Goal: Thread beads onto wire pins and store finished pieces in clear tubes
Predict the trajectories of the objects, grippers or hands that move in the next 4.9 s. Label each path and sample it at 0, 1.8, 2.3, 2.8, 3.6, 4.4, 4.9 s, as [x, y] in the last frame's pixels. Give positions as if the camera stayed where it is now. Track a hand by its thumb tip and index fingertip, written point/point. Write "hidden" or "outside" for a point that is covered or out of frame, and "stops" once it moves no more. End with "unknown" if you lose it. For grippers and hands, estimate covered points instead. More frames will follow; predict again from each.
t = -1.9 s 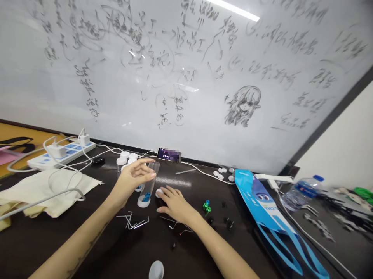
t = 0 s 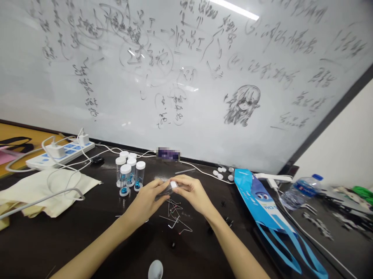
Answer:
clear tube with blue bead: [164, 188] [147, 184] stops
white tube cap: [174, 185] [148, 171] stops
thin bent wire pin: hidden hidden hidden hidden [162, 208] [169, 197] [170, 201]
left hand: [168, 194]/[175, 183] [153, 178]/[144, 168] [166, 202]/[162, 206] [163, 217]/[163, 220] [159, 207]/[160, 213] [169, 197]/[164, 203] [173, 201]/[167, 211]
right hand: [174, 188]/[169, 181] [210, 183]/[209, 178] unknown

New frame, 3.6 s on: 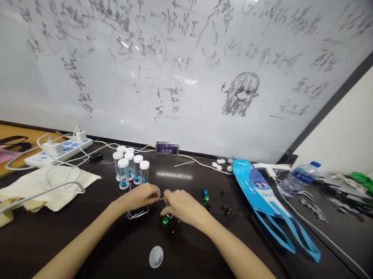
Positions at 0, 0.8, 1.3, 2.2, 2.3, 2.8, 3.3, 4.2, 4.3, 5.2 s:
green bead: [166, 221] [166, 221] [166, 221] [166, 221] [166, 221] [166, 219] [166, 191] [170, 198] [170, 197] [163, 210]
thin bent wire pin: [161, 198] [167, 188] [169, 192] [168, 193] [169, 193] [170, 188] [170, 186] [172, 192] [172, 192] hidden
left hand: [158, 198]/[159, 203] [167, 188]/[162, 194] [171, 192]/[166, 201] [171, 194]/[168, 202] [171, 196]/[169, 202] [170, 228]/[168, 220] [169, 198]/[169, 194] [173, 204]/[172, 202] [173, 203]/[171, 202] [164, 218]/[167, 212]
right hand: [162, 215]/[166, 203] [168, 181]/[164, 183] [169, 179]/[165, 187] [167, 180]/[166, 191] [168, 179]/[167, 190] [171, 175]/[168, 184] [176, 171]/[173, 180] [176, 173]/[174, 186] [176, 173]/[173, 187] [172, 208]/[171, 215]

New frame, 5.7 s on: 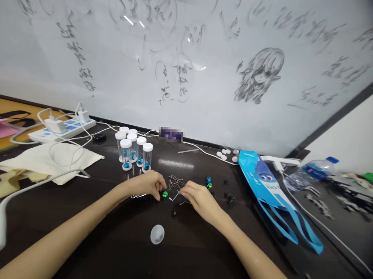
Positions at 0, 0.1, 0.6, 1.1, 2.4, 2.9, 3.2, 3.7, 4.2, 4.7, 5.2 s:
small translucent cup: [157, 234] [157, 234] [157, 234] [157, 234] [158, 230] [157, 230] [157, 229] [157, 226] stops
L-shaped silver wire pin: [174, 198] [174, 198] [173, 199] [183, 187] [168, 222] [165, 225] [165, 227] [167, 223] [168, 224] [167, 224] [166, 227]
left hand: [160, 200]/[165, 192] [156, 193]/[159, 190] [141, 186]/[144, 187] [151, 210]/[152, 210] [156, 237]/[161, 228] [156, 236]/[160, 228] [156, 235]/[159, 228] [155, 233]/[159, 224] stops
right hand: [183, 192]/[178, 196] [182, 194]/[176, 197] [179, 195]/[176, 196] [185, 188]/[184, 189] [167, 218]/[159, 218] [166, 220]/[156, 224] [165, 223]/[157, 224] [169, 218]/[159, 218] [169, 218]/[161, 220] [169, 219]/[161, 220] [167, 220]/[159, 223]

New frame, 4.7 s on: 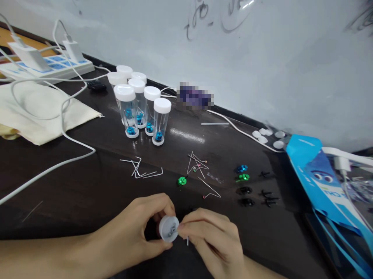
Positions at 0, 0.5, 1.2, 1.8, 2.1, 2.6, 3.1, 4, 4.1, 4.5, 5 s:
L-shaped silver wire pin: [187, 239] [185, 248] [185, 246] [189, 244] [189, 234] [189, 235] [188, 235] [188, 236] [188, 237] [190, 240] [187, 241]
left hand: [170, 239]/[174, 230] [169, 240]/[173, 233] [171, 242]/[175, 231] [174, 245]/[175, 231] [173, 246]/[175, 232] stops

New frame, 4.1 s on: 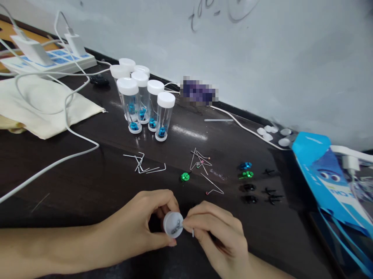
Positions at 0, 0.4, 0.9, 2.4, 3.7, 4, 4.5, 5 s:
L-shaped silver wire pin: [192, 232] [194, 234] [191, 236] [191, 242] stops
right hand: [196, 224]/[182, 230] [196, 224]/[183, 228] [198, 227]/[182, 229] [196, 232]/[178, 233] stops

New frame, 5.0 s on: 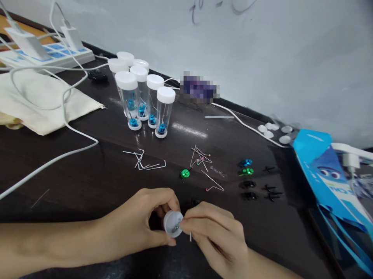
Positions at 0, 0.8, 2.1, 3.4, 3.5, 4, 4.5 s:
L-shaped silver wire pin: [190, 236] [192, 236] [188, 242] [183, 219] [183, 218] [179, 217] [181, 220]
left hand: [178, 245]/[178, 224] [178, 246]/[178, 225] [178, 246]/[179, 224] [177, 245]/[179, 222] [177, 242]/[180, 220] [176, 254]/[177, 214] [179, 253]/[177, 218]
right hand: [195, 225]/[180, 228] [195, 227]/[180, 230] [192, 234]/[178, 238] [188, 223]/[182, 210] [189, 220]/[183, 208] [188, 216]/[180, 206] [194, 217]/[185, 219]

